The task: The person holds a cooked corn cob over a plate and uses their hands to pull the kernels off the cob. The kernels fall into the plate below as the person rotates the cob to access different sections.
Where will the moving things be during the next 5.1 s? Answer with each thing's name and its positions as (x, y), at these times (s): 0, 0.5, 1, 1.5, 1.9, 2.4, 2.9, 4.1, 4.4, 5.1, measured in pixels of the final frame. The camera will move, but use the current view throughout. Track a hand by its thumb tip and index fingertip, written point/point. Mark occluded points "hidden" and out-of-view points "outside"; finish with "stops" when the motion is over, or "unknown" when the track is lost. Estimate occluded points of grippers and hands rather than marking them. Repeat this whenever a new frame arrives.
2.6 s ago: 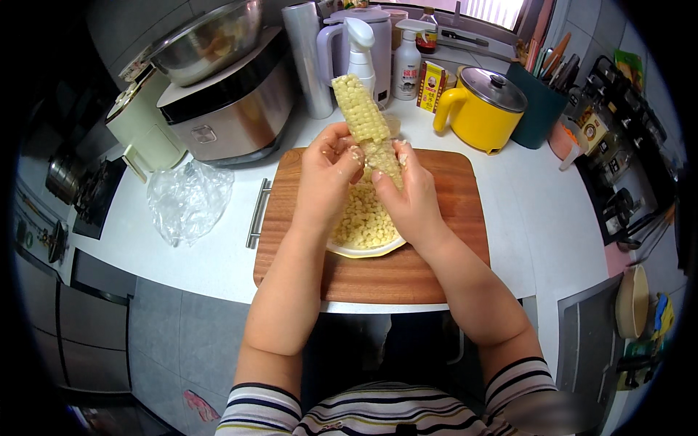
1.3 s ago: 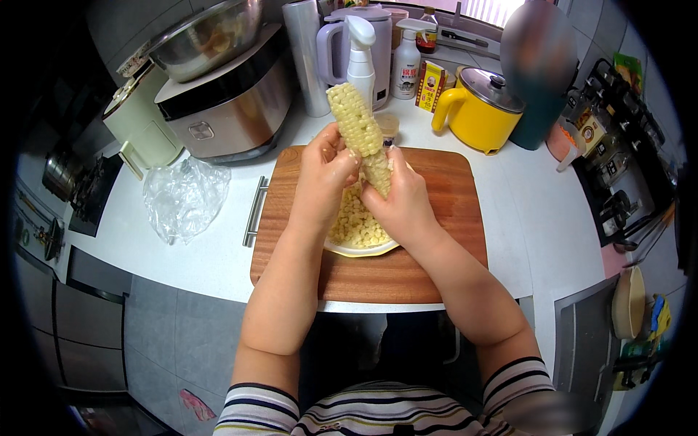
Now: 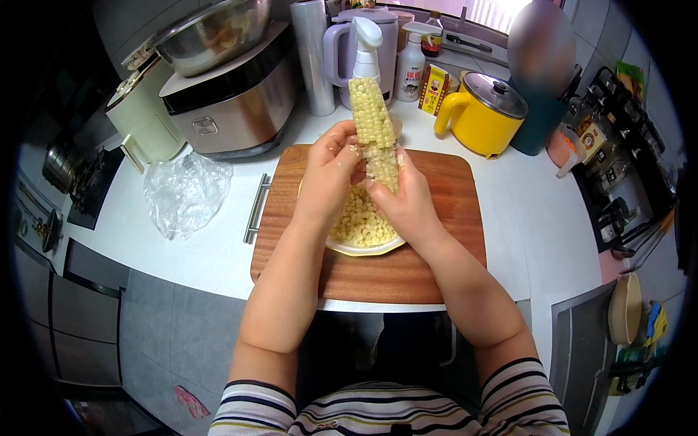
right hand: (370, 181)/(377, 155) (371, 181)/(382, 151) (370, 181)/(382, 150) (371, 184)/(385, 154) (374, 179)/(389, 147) (373, 179)/(387, 144) (368, 174)/(380, 148) (369, 178)/(377, 151) (372, 176)/(381, 151) (373, 178)/(383, 151)

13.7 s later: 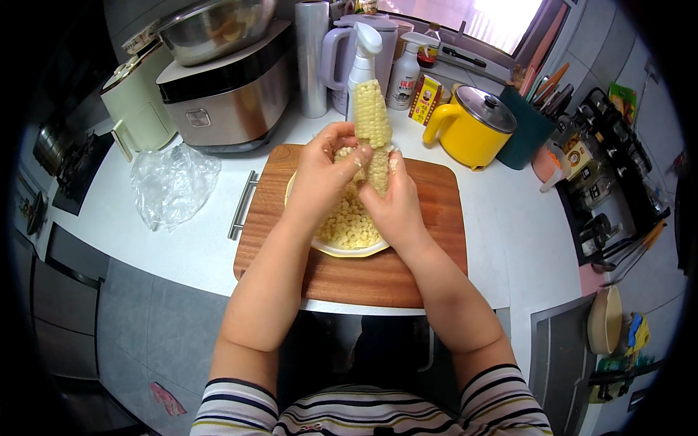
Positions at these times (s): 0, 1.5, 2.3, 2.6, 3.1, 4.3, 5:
right hand: (359, 178)/(378, 149) (359, 179)/(379, 149) (359, 181)/(378, 150) (363, 180)/(380, 150) (362, 179)/(379, 148) (354, 182)/(364, 156) (354, 183)/(365, 158)

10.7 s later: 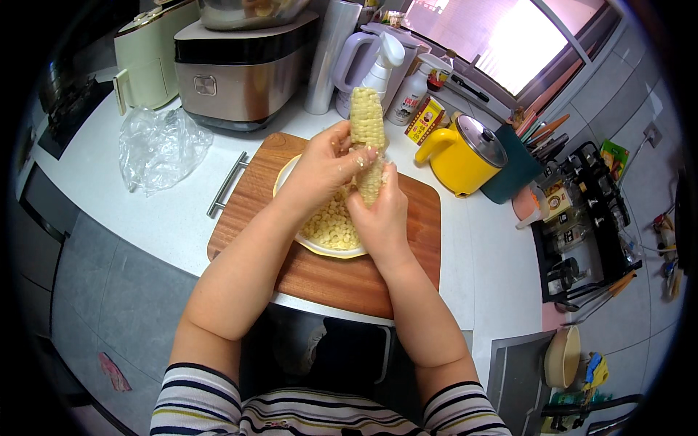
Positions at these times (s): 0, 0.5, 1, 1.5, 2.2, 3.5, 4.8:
left hand: (375, 149)/(378, 134) (379, 150)/(378, 133) (367, 149)/(376, 132) (359, 153)/(373, 135) (359, 145)/(368, 125) (372, 148)/(372, 125) (359, 145)/(371, 131)

